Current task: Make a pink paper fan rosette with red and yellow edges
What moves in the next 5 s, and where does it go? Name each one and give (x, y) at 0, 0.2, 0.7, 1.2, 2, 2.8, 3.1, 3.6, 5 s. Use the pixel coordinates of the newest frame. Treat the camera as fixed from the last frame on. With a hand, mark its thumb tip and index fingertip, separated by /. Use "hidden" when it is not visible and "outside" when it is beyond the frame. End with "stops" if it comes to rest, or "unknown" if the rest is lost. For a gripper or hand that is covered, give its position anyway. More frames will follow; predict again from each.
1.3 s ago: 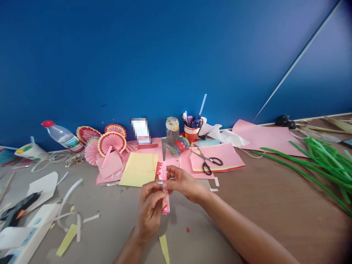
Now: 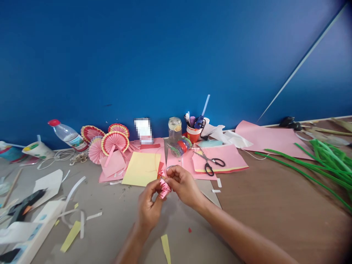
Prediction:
left hand: (164, 191)/(163, 182) (164, 190)/(164, 187) (164, 189)/(165, 189) (166, 190)/(168, 188) (166, 188)/(168, 186) (168, 189)/(167, 190) (168, 189)/(166, 191) (167, 186)/(169, 188) (168, 188)/(169, 195)
right hand: (164, 180)/(167, 176) (165, 180)/(168, 174) (167, 181)/(169, 175) (166, 181)/(167, 174) (166, 176)/(168, 170) (169, 182)/(166, 181) (167, 199)/(165, 186) (166, 185)/(168, 179) (171, 171)/(173, 175)

